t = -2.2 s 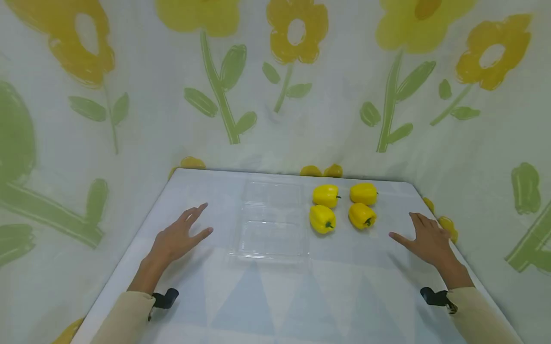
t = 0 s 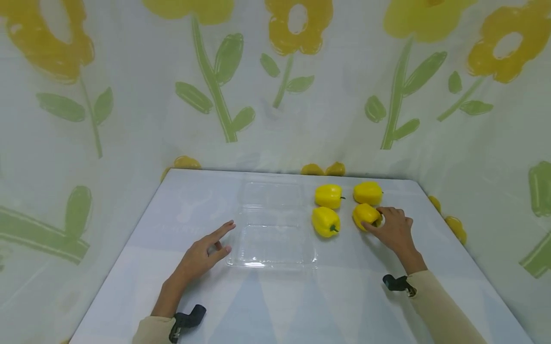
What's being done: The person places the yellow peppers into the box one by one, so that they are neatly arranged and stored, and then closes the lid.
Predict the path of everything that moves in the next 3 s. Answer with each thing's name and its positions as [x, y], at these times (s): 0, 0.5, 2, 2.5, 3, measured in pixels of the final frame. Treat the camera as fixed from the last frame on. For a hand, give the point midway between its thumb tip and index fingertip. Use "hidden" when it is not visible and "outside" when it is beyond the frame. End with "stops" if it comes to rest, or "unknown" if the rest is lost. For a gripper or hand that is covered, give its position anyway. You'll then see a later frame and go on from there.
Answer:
yellow bell pepper: [366, 217] [368, 216] [344, 212] [331, 213] [317, 215]
right hand: [370, 217] [373, 217] [349, 214] [335, 215] [321, 217]

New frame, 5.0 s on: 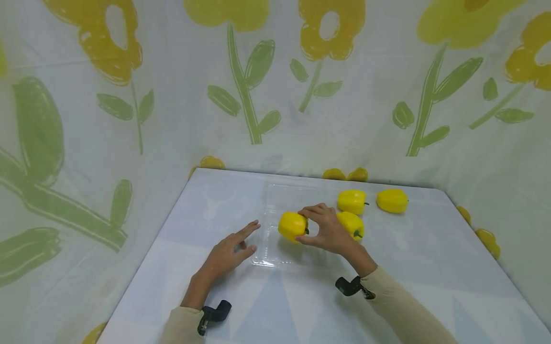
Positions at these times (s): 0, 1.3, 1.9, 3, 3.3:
yellow bell pepper: [293, 226] [279, 229] stops
right hand: [294, 228] [280, 229] [277, 229] [291, 223] [306, 222]

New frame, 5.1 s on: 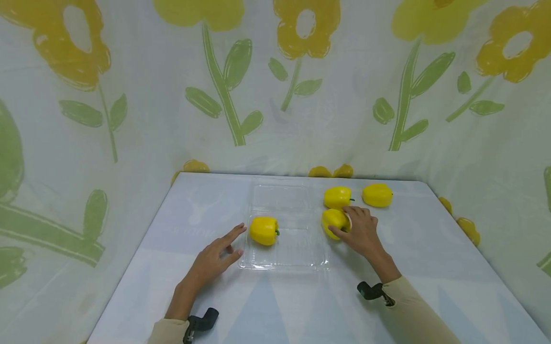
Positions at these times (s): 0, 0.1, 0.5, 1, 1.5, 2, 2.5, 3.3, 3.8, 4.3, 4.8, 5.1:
yellow bell pepper: [335, 224] [335, 224] [335, 224] [339, 223] [339, 220] [336, 217] [331, 216] [319, 218] [312, 220] [305, 223] [301, 226] [299, 227]
right hand: [335, 219] [336, 220] [337, 221] [341, 220] [342, 218] [339, 217] [335, 215] [322, 217] [315, 220] [308, 223] [304, 225] [302, 227]

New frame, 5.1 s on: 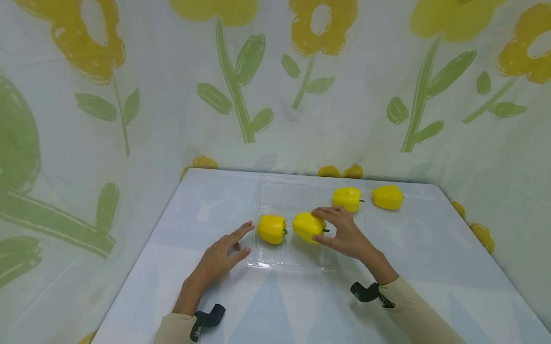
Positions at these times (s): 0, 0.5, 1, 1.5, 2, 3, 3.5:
right hand: [311, 227] [309, 229] [308, 230] [308, 230] [309, 229] [322, 221] [332, 215]

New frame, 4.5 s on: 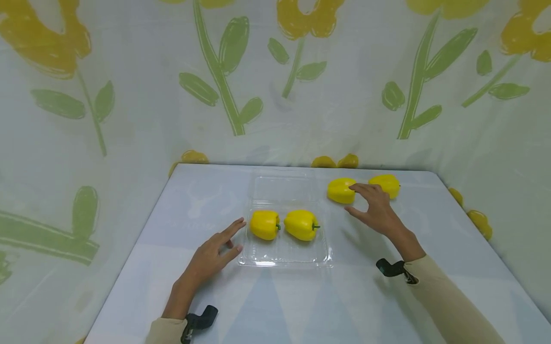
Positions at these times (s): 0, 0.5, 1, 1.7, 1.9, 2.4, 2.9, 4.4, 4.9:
right hand: [347, 199] [355, 196] [363, 194] [371, 190] [372, 190] [376, 188] [378, 187] [387, 186] [387, 185]

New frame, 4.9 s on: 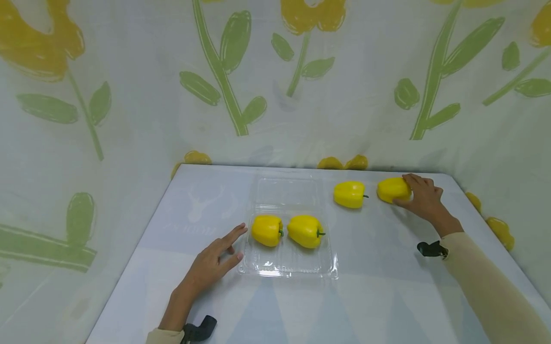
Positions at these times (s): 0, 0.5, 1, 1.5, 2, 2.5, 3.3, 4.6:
yellow bell pepper: [393, 190] [394, 190] [396, 189] [399, 189] [401, 192] [400, 197] [395, 203] [374, 213]
right hand: [398, 189] [399, 189] [401, 188] [404, 189] [406, 192] [406, 197] [402, 204] [379, 215]

